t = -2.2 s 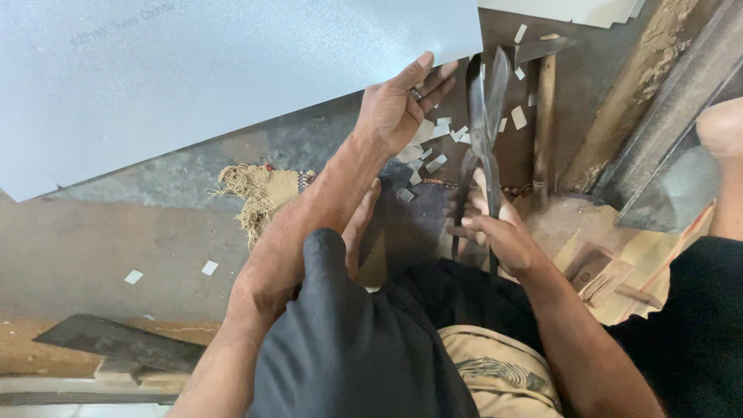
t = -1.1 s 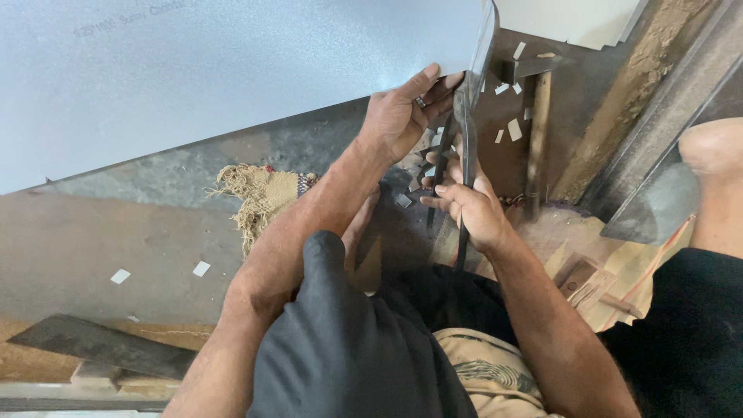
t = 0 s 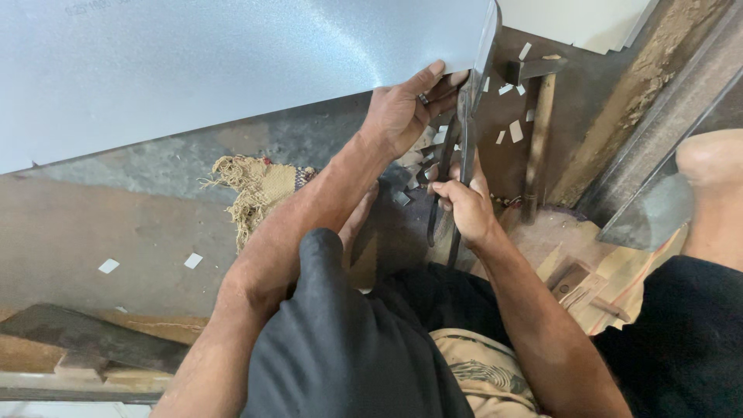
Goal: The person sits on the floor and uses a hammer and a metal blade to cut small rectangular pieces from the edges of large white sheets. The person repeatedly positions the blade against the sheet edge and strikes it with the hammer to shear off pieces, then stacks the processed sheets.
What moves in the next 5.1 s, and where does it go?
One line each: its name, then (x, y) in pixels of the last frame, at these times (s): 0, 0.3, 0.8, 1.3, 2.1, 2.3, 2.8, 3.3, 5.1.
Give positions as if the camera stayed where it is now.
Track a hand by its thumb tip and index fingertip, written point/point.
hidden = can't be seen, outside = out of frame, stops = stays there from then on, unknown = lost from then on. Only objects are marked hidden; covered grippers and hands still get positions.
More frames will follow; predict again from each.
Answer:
galvanized metal sheet: (226, 58) (219, 54) (156, 66) (262, 110) (270, 115) (265, 113) (191, 85) (179, 42) hidden
large metal shears: (467, 122) (465, 119) (444, 161) (407, 141) (384, 134) (379, 134) (420, 140) (465, 101) (470, 119)
wooden-handled hammer: (540, 128) (540, 128) (540, 128) (540, 128) (540, 128) (540, 128) (540, 128) (540, 128) (412, 138)
left hand: (433, 67)/(442, 60) (435, 66)/(447, 65) (353, 94)/(359, 87) (289, 134)/(297, 133) (288, 136)/(299, 136) (288, 137)/(295, 140) (350, 99)/(368, 114) (379, 89)/(392, 102) unknown
right hand: (440, 185)/(449, 156) (440, 183)/(448, 146) (466, 220)/(452, 185) (465, 173)/(443, 152) (441, 156)/(439, 139) (425, 150)/(441, 146) (422, 180)/(426, 207) (468, 119)/(461, 110) (420, 152)/(427, 131)

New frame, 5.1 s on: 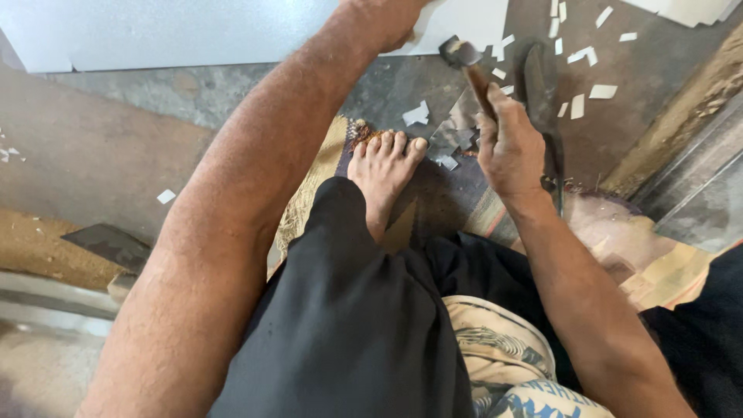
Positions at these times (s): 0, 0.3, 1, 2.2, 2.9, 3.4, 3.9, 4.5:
galvanized metal sheet: hidden (234, 15) outside outside hidden hidden hidden hidden
galvanized metal sheet: (685, 9) (685, 9) hidden hidden outside outside outside (268, 5)
wooden-handled hammer: (479, 93) (516, 82) (573, 108) stops
small notched metal template: (457, 122) (457, 122) (457, 122) (457, 122) (457, 122) (457, 122) (475, 119) (495, 73)
right hand: (484, 112)/(496, 88) (515, 105)/(530, 84) (505, 22)/(475, 42) unknown

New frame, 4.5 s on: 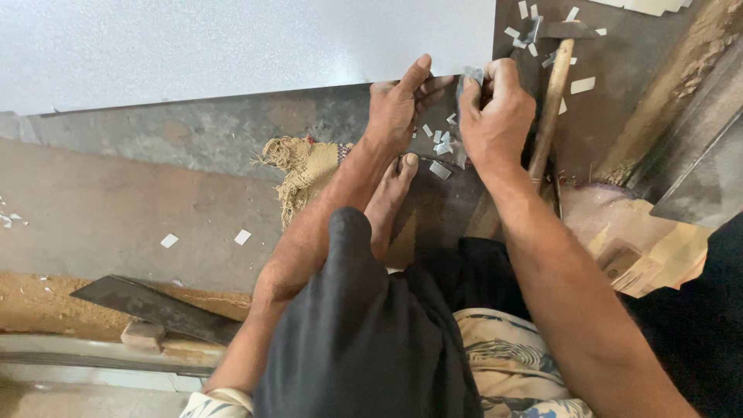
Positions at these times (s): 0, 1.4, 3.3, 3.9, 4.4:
galvanized metal sheet: (244, 46) (258, 46) (273, 66) (271, 48) (282, 36)
large metal shears: (529, 81) (529, 81) (529, 81) (529, 81) (545, 116)
wooden-handled hammer: (553, 102) (553, 102) (553, 102) (567, 81) (618, 69)
small notched metal template: (469, 86) (532, 120) hidden (476, 97) (476, 97)
left hand: (425, 57)/(434, 70) (423, 68)/(430, 76) (437, 69)/(443, 67) (427, 74)/(438, 74) (460, 48)/(470, 50)
right hand: (470, 76)/(485, 79) (549, 74)/(563, 76) (498, 50)/(496, 42) (550, 115)/(579, 92) (518, 191)/(540, 180)

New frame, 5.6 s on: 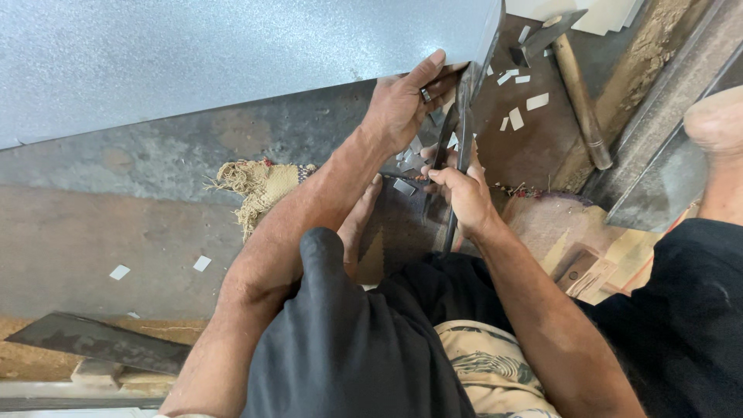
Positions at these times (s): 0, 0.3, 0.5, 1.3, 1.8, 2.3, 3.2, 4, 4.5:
galvanized metal sheet: (232, 52) (236, 55) (239, 54) (215, 57) (213, 120) (183, 144) (174, 142) (145, 131) outside
large metal shears: (464, 122) (462, 124) (461, 124) (458, 129) (441, 145) (388, 134) (381, 130) (355, 148) (572, 175)
left hand: (436, 59)/(452, 67) (435, 61)/(453, 69) (435, 59)/(452, 67) (426, 60)/(435, 61) (293, 120)/(298, 121) (296, 125)/(301, 128) (294, 125)/(303, 129) (308, 120)/(312, 122) (320, 100)/(319, 97)
right hand: (438, 175)/(442, 142) (432, 172)/(437, 147) (432, 172)/(437, 146) (444, 187)/(445, 148) (496, 185)/(473, 167) (448, 161)/(408, 125) (423, 145)/(451, 148) (389, 189)/(403, 182) (620, 220)/(623, 213)

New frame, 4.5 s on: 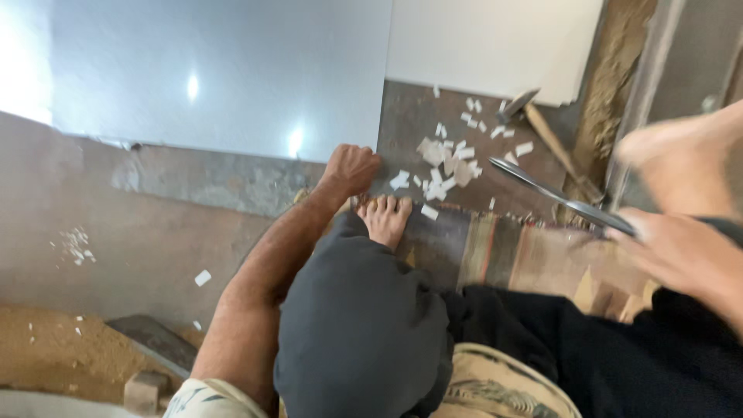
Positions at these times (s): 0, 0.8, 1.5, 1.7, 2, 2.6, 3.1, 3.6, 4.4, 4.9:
galvanized metal sheet: (221, 72) (278, 46) (266, 84) (265, 104) (265, 104) (265, 104) (229, 80) (215, 23) (234, 19) (292, 27)
large metal shears: (560, 200) (543, 214) stops
wooden-handled hammer: (555, 145) (555, 145) (545, 145) (542, 161) (469, 158) (367, 152) (503, 163) (529, 162) stops
left hand: (368, 166)/(368, 166) (359, 161)/(354, 158) (352, 173)/(347, 180) (380, 204)/(382, 197) (307, 188)/(318, 161) (294, 190)/(317, 161) (343, 171)/(352, 171) (237, 206)/(251, 206) (160, 248)/(173, 249) (172, 245)/(179, 244)
right hand: (617, 239)/(621, 238) (463, 221)/(462, 208) (467, 203)/(472, 188) (544, 187)/(561, 169) (486, 180)/(486, 161) (398, 183)/(379, 163) (510, 174)/(519, 157) (547, 141)/(542, 136) (445, 40)/(443, 45) (481, 89)/(482, 94)

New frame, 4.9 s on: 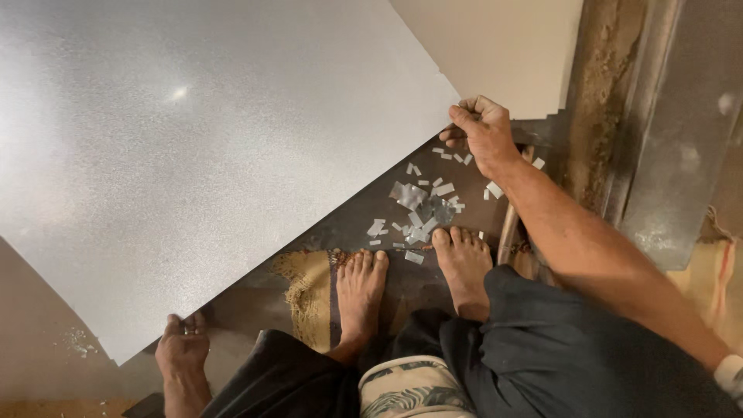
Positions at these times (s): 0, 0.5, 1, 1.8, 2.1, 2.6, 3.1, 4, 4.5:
galvanized metal sheet: (203, 134) (235, 158) (264, 158) (265, 150) (267, 138) (268, 138) (253, 142) (243, 146) (240, 154)
small notched metal template: (418, 201) (418, 201) (418, 201) (418, 201) (422, 202) (421, 180) (438, 149) stops
left hand: (167, 316)/(174, 312) (167, 307)/(155, 310) (155, 268)/(133, 266) (170, 259)/(175, 243) (385, 217)/(414, 200) (394, 201)/(394, 177) (411, 173)/(418, 149) (413, 173)/(419, 151) (406, 170)/(413, 152)
right hand: (452, 108)/(455, 111) (466, 136)/(471, 135) (489, 146)/(491, 142) (460, 153)/(461, 148) (454, 153)/(454, 151) (454, 158)/(450, 150) (453, 157)/(450, 154) (455, 154)/(455, 153) (462, 156)/(462, 157)

